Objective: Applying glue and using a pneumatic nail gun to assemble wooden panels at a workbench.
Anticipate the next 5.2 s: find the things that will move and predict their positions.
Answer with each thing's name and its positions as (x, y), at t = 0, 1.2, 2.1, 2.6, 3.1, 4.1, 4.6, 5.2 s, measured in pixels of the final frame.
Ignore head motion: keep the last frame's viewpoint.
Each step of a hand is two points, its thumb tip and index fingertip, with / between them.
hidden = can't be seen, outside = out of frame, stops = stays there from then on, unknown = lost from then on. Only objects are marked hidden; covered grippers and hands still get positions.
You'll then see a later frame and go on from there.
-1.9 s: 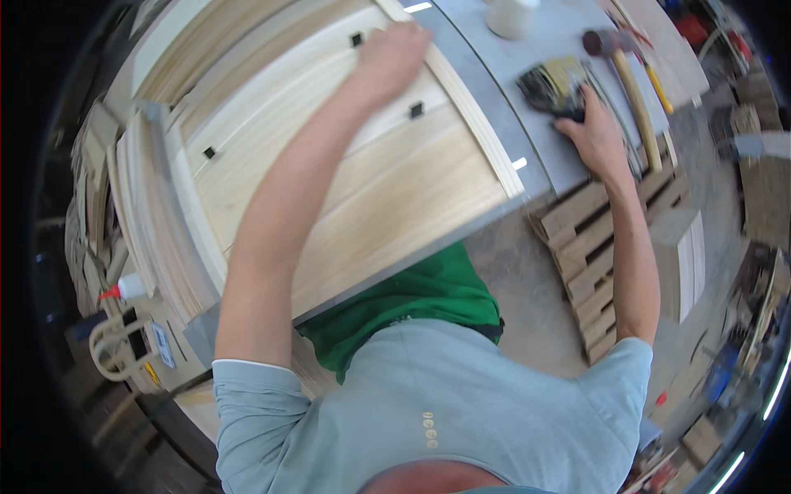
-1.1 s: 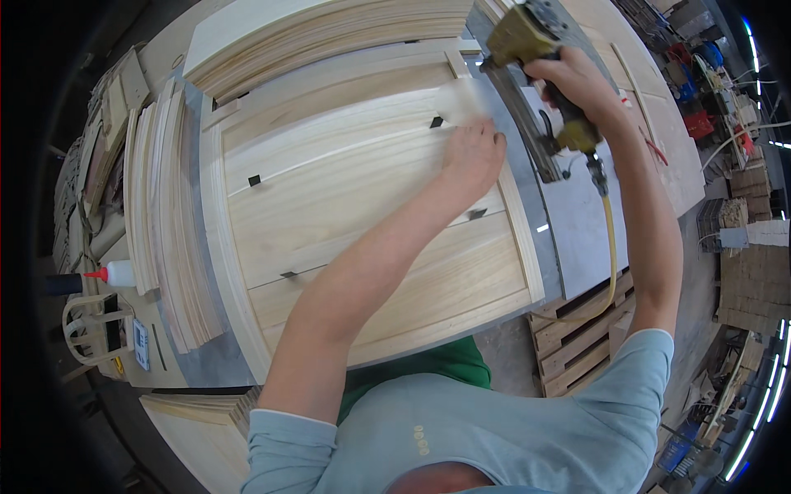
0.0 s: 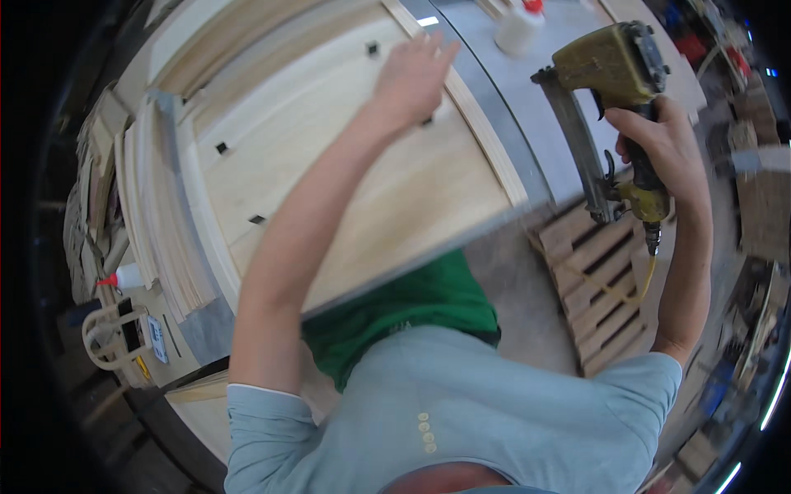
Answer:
pneumatic nail gun: (614, 117) (596, 237) (617, 185) outside (457, 10) (528, 91) (549, 133) (594, 167)
left hand: (432, 68)/(453, 43) (498, 194)/(510, 167) (510, 203)/(519, 173) (517, 206)/(523, 179) (515, 203)/(521, 178) (511, 202)/(521, 176) (507, 207)/(509, 195) (473, 217)/(483, 204)
right hand: (611, 114)/(616, 118) (592, 246)/(595, 234) (610, 185)/(615, 185) outside outside (508, 73)/(521, 84) (541, 131)/(554, 131) (591, 159)/(596, 151)

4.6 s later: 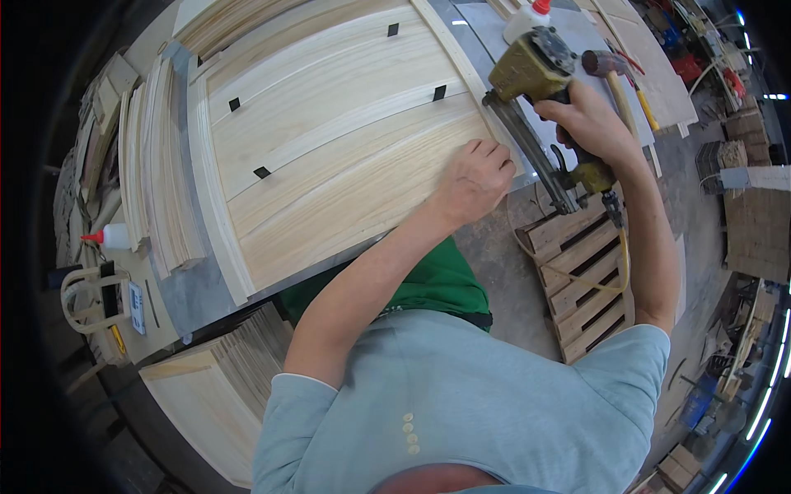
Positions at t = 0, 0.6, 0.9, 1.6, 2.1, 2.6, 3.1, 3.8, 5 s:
pneumatic nail gun: (546, 111) (587, 146) (585, 89) (569, 119) stops
small black spacer: (262, 172) (262, 172) (262, 172) (262, 172) (246, 171) (237, 165) (246, 115) (222, 282) hidden
small black spacer: (440, 93) (440, 93) (440, 93) (440, 93) (427, 90) (432, 66) (395, 35) (410, 25) (543, 135)
small black spacer: (235, 104) (235, 104) (235, 104) (235, 104) (235, 104) (235, 104) (242, 103) (212, 279) hidden
small black spacer: (393, 30) (393, 30) (393, 30) (393, 30) (393, 30) (393, 30) (393, 34) (414, 20) (542, 131)
left hand: (504, 186)/(507, 173) (472, 190)/(483, 177) (406, 220)/(416, 197) (259, 182)/(248, 161) (245, 171)/(243, 165) (231, 165)/(232, 162) (246, 108)/(245, 107) (228, 271)/(220, 258) (239, 259)/(224, 244)
right hand: (540, 109)/(550, 113) (584, 137)/(588, 134) (586, 98)/(593, 82) (458, 93)/(464, 77) (422, 94)/(417, 90) (420, 77)/(423, 74) (394, 41)/(399, 35) (414, 26)/(412, 18) (540, 139)/(549, 125)

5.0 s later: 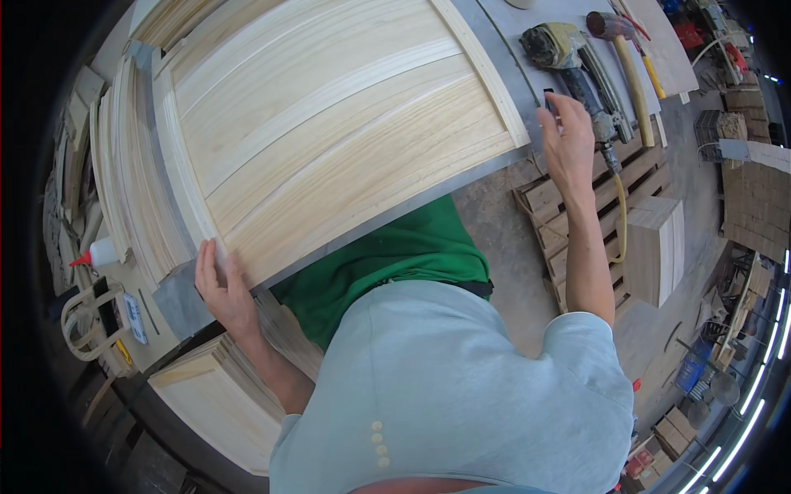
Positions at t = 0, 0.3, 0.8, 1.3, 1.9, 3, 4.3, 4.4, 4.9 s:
framed wooden panel: (328, 105) (328, 100) (337, 92) (328, 74) (323, 83) (307, 104) (248, 435) (249, 435) (227, 441)
left hand: (227, 256)/(210, 242) (228, 251)/(209, 234) (196, 250)/(183, 234) (157, 225)/(161, 203) (151, 204)/(163, 173) (190, 178)/(192, 165) (311, 468)/(307, 472) (310, 469)/(309, 472) (306, 471)/(300, 483)
right hand: (545, 104)/(554, 89) (497, 107)/(509, 95) (510, 63)/(497, 45) (513, 32)/(497, 21) (579, 71)/(541, 36) (534, 78)/(517, 66) (206, 359)/(204, 337) (206, 358)/(208, 335) (218, 350)/(220, 333)

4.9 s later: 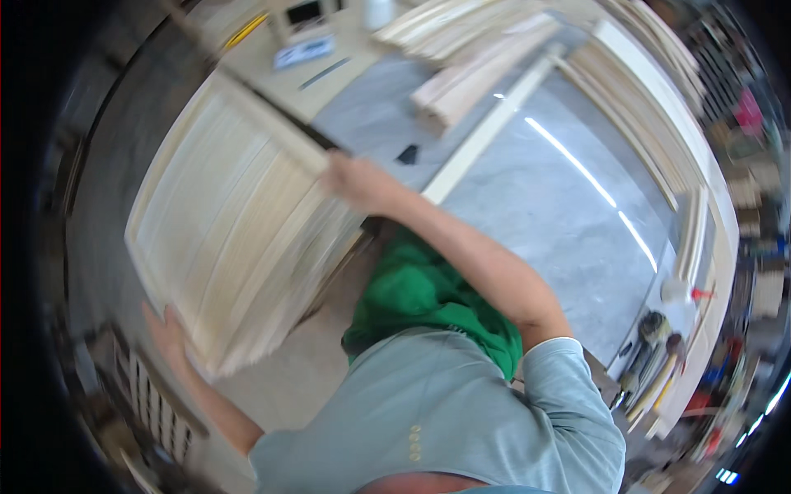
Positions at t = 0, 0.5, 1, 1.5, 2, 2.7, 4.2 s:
framed wooden panel: (229, 216) (245, 180) stops
pale wooden board with arched grain: hidden (678, 105) (660, 103) (659, 94) (656, 120) (611, 156) (563, 256)
pale wooden board: hidden hidden hidden hidden (635, 133) (594, 170) (578, 200)
pale wooden board: hidden hidden hidden hidden (642, 137) (609, 154) (609, 154)
left hand: (164, 306)/(144, 301) (473, 71)/(475, 50) (591, 35)/(576, 28) (597, 25)/(584, 22) (580, 48)/(560, 27) (542, 95)/(534, 82) (451, 203)/(458, 179)
right hand: (323, 176)/(336, 172) (627, 205)/(619, 196) (706, 179)/(703, 182) (710, 174)/(708, 175) (712, 230)/(710, 228) (662, 240)/(663, 239) (622, 354)/(626, 351)

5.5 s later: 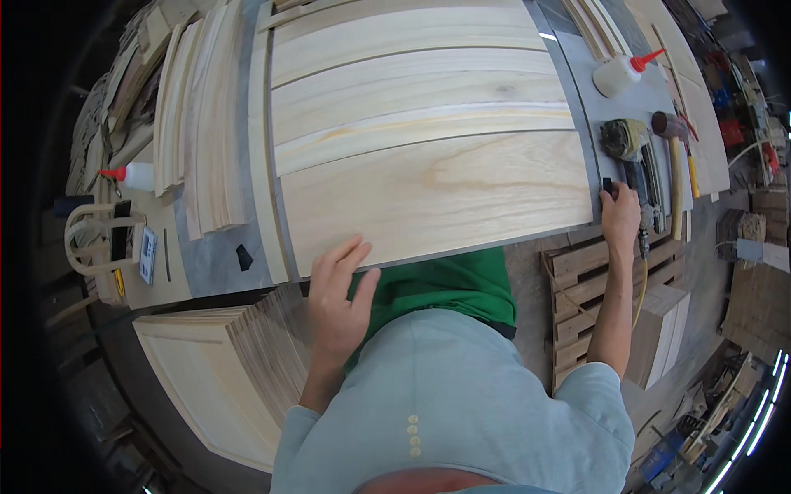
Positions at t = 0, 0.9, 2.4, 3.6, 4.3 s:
small black spacer: (245, 258) (245, 258) (246, 250) (366, 198) (341, 149)
small black spacer: (608, 186) (457, 135) (523, 35) (501, 39) (501, 39)
small black spacer: (243, 254) (243, 254) (244, 246) (428, 185) (557, 130)
small black spacer: (608, 183) (399, 139) (332, 57) stops
left hand: (367, 273)/(364, 248) (395, 147)/(396, 131) (247, 253)/(229, 244) (362, 208)/(360, 194) (331, 150)/(335, 142)
right hand: (605, 191)/(614, 186) (457, 142)/(449, 135) (530, 34)/(527, 24) (437, 183)/(432, 179) (566, 130)/(562, 120)

